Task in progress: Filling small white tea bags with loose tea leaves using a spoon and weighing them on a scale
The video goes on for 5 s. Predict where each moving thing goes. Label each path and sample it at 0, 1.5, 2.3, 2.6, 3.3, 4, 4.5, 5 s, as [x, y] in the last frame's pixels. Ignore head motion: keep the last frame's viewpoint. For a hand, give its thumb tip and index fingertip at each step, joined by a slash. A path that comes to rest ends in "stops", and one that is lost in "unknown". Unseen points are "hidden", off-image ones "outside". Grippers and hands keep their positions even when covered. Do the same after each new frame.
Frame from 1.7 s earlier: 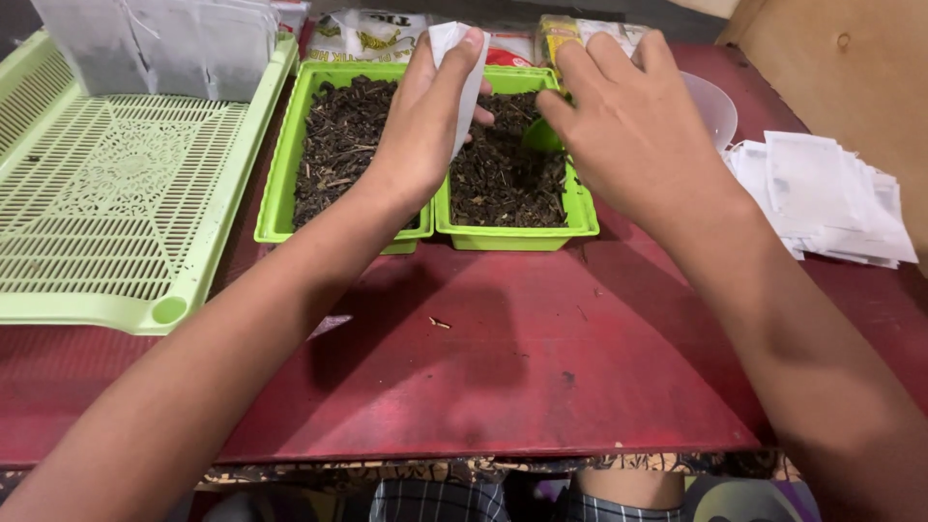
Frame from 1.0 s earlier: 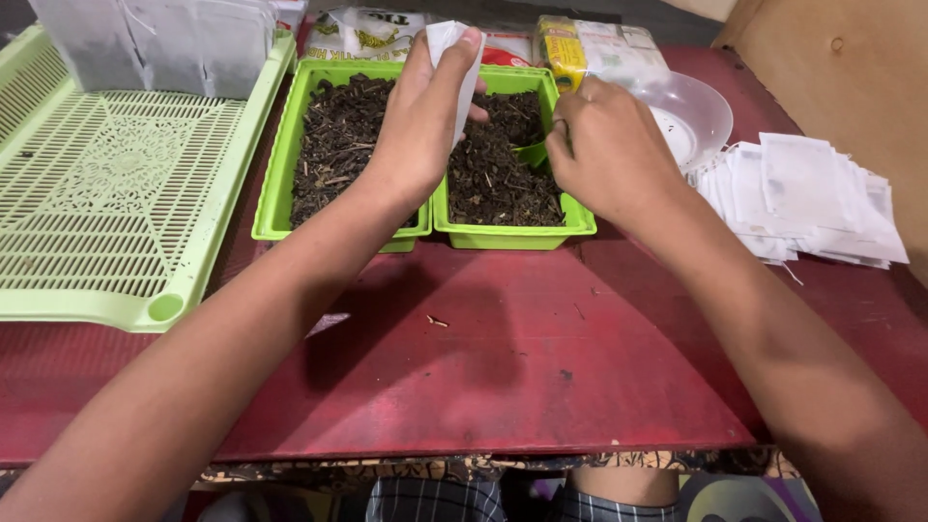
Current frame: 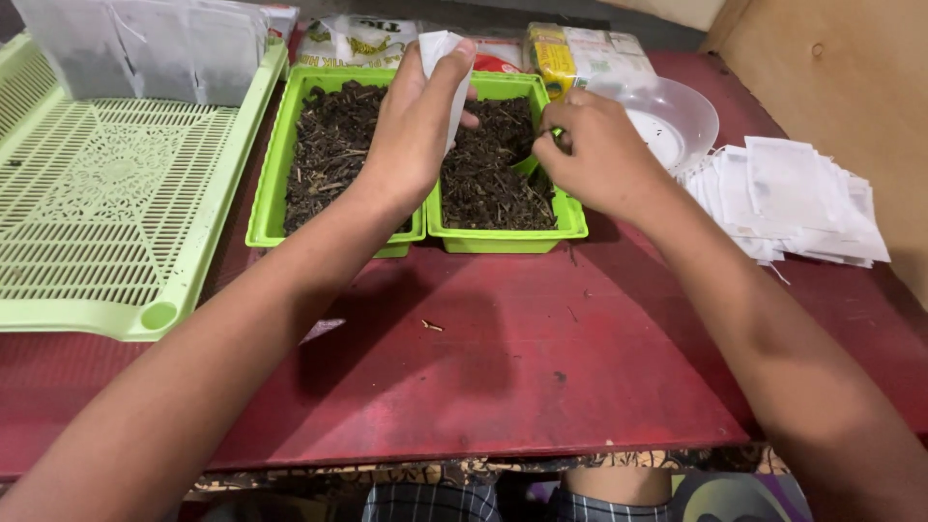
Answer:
white drawstring tea bag: [455, 87] [457, 73] [499, 133] [500, 137] [500, 140] [496, 132] [490, 128] [496, 140]
green plastic spoon: [536, 157] [567, 123] [593, 99] [584, 101] [572, 100] [559, 85] [552, 78] [557, 68]
left hand: [463, 46]/[470, 57] [482, 68]/[483, 72] [529, 155]/[497, 111] [530, 160]/[505, 112] [533, 175]/[513, 121] [526, 174]/[502, 77] [523, 158]/[494, 64] [485, 94]/[509, 126]
right hand: [544, 139]/[550, 144] [595, 92]/[587, 114] [630, 64]/[632, 88] [618, 69]/[615, 89] [605, 78]/[586, 84] [591, 74]/[577, 68] [584, 78]/[562, 65] [606, 68]/[576, 46]

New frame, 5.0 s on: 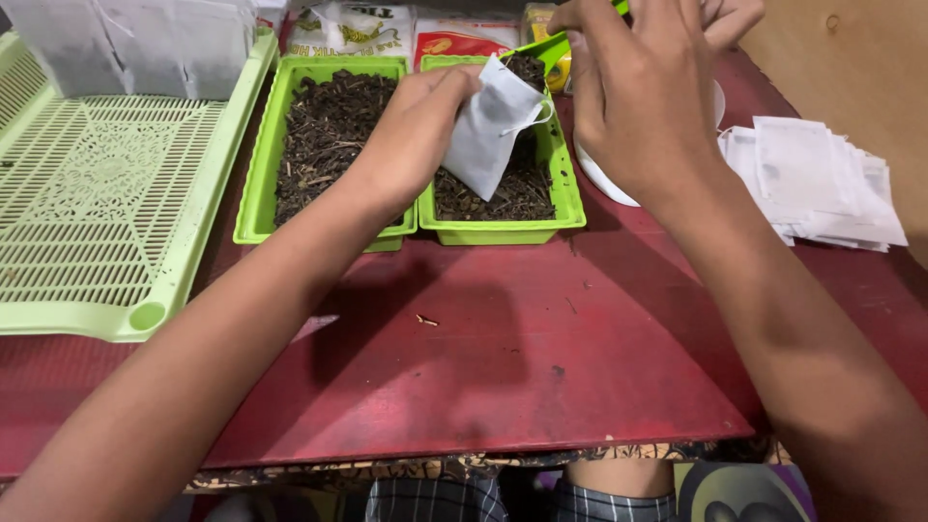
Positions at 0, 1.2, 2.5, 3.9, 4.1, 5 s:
white drawstring tea bag: [490, 126] [513, 117] [483, 102] [513, 87] [504, 82] [528, 104]
green plastic spoon: [552, 48] [568, 34] [539, 136] stops
left hand: [477, 78]/[503, 111] [530, 130]/[534, 76] [498, 52]/[498, 45] [512, 73]/[499, 77] [504, 62]/[493, 69] [521, 73]/[524, 68]
right hand: [604, 46]/[571, 23] [631, 37]/[583, 9] [563, 85]/[556, 93] [543, 58]/[552, 57] [525, 72]/[550, 73] [568, 99]/[556, 61]

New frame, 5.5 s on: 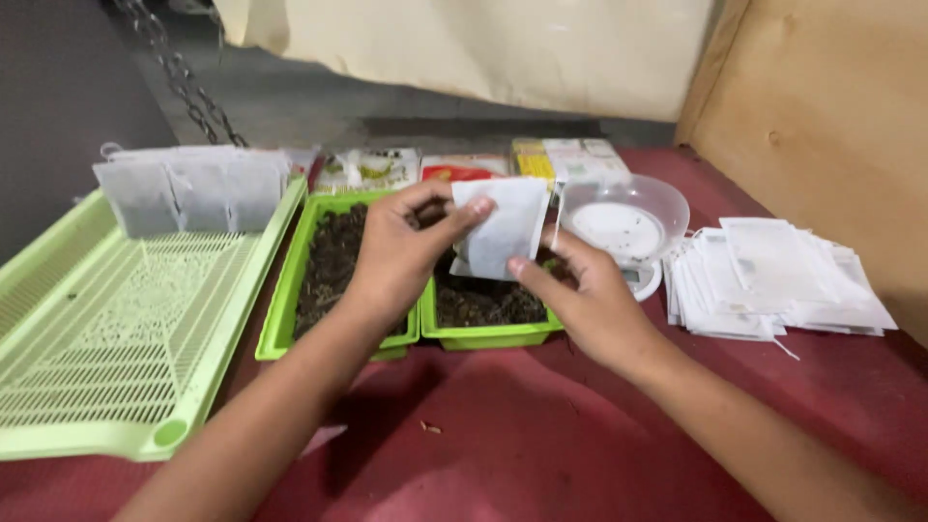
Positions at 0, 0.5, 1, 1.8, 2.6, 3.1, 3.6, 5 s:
white drawstring tea bag: [499, 228] [510, 205] [526, 190] [534, 197] [525, 196] [525, 188] [515, 208] [529, 232]
left hand: [488, 202]/[477, 196] [528, 254]/[506, 229] [516, 251]/[507, 233] [512, 250]/[506, 233] [507, 245]/[501, 231] [512, 246]/[498, 231] [526, 242]/[515, 215] [501, 241]/[495, 222]
right hand: [511, 258]/[503, 228] [537, 252]/[531, 229] [541, 236]/[545, 235] [529, 246]/[527, 225] [546, 245]/[542, 225] [544, 240]/[546, 228] [538, 250]/[538, 235] [538, 234]/[531, 219]

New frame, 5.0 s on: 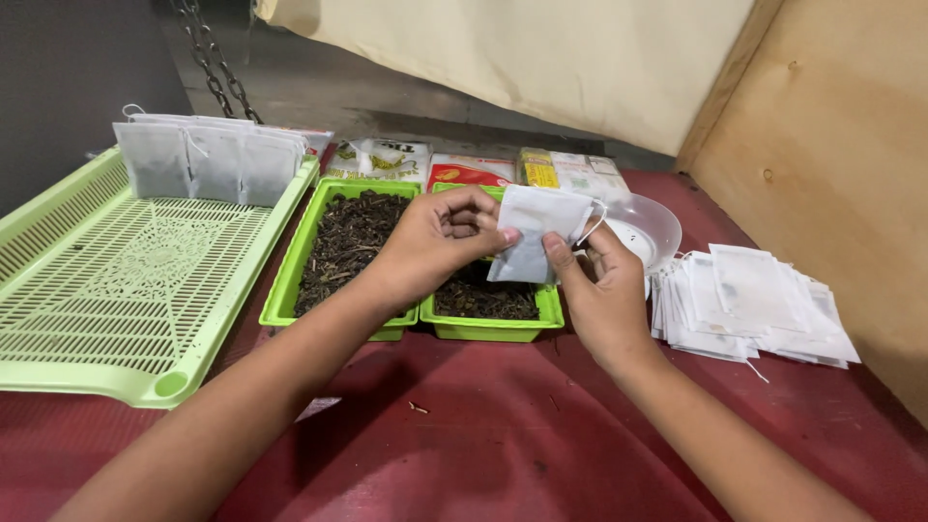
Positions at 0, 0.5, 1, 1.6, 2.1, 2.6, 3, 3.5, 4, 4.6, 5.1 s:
left hand: [509, 240]/[505, 221] [501, 226]/[495, 212] [518, 243]/[516, 207] [521, 256]/[523, 233] [517, 244]/[524, 219] [517, 243]/[521, 211] [528, 260]/[530, 223] [529, 277]/[530, 238] stops
right hand: [546, 236]/[541, 221] [532, 260]/[527, 243] [531, 258]/[530, 235] [529, 257]/[527, 240] [534, 261]/[535, 238] [537, 257]/[539, 247] [551, 244]/[551, 237] [551, 244]/[549, 238] [545, 252]/[544, 244] [550, 258]/[546, 256] [549, 255]/[555, 262]

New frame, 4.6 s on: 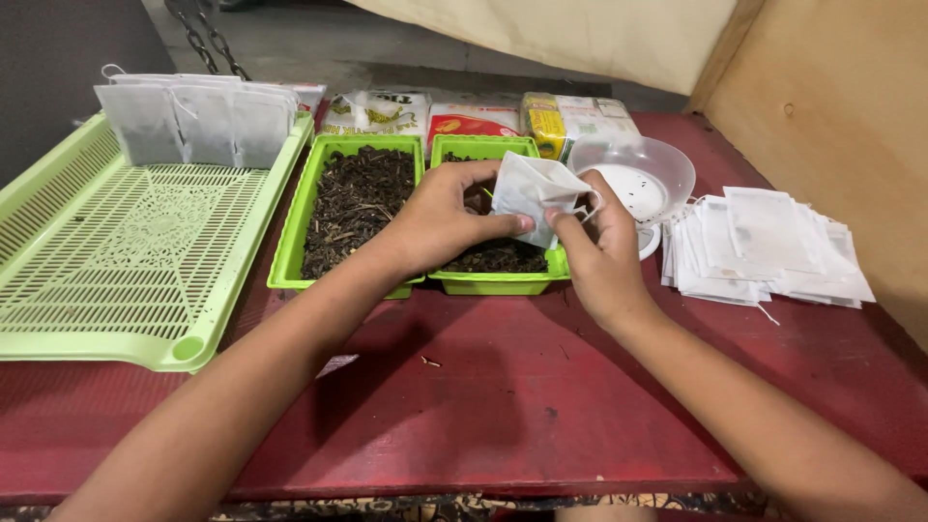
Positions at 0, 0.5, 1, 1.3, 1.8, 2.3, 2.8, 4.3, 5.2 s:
white drawstring tea bag: [536, 199] [535, 197] [539, 194] [537, 174] [533, 170] [535, 169] [533, 163] [557, 145] [542, 125]
left hand: [531, 227]/[536, 184] [531, 228]/[541, 187] [532, 228]/[540, 186] [533, 208]/[518, 180] [529, 180]/[514, 173] [524, 181]/[513, 169] [531, 199]/[524, 157] [528, 204]/[513, 187] [526, 186]/[513, 178]
right hand: [555, 207]/[552, 205] [555, 204]/[561, 210] [559, 206]/[555, 198] [543, 205]/[533, 183] [539, 204]/[531, 174] [547, 204]/[566, 183] [544, 207]/[544, 182] [554, 198]/[550, 189] [566, 190]/[555, 191]

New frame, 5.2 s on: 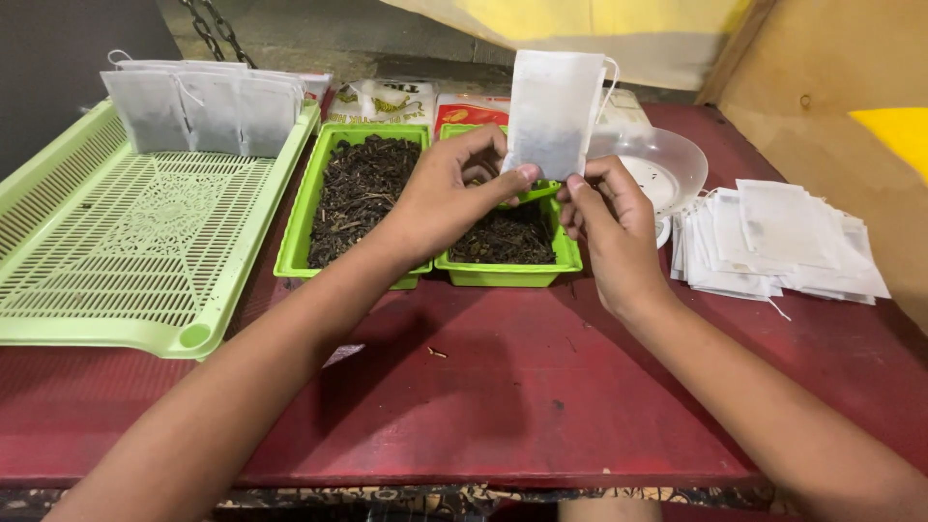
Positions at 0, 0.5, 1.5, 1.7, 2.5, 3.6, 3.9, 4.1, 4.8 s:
white drawstring tea bag: [552, 116] [531, 135] [554, 152] [556, 158] [539, 173] [633, 149] [705, 115] [701, 128] [645, 165]
left hand: [535, 178]/[522, 170] [539, 170]/[533, 148] [529, 183]/[528, 173] [532, 183]/[529, 179] [539, 174]/[541, 155] [619, 169]/[615, 146] [681, 117]/[660, 118] [672, 125]/[658, 127] [625, 145]/[616, 126]
right hand: [576, 183]/[564, 183] [569, 194]/[558, 192] [571, 192]/[566, 178] [566, 194]/[559, 165] [549, 200]/[541, 165] [657, 131]/[685, 113] [740, 103]/[752, 103] [746, 127]/[718, 124] [676, 159]/[665, 182]

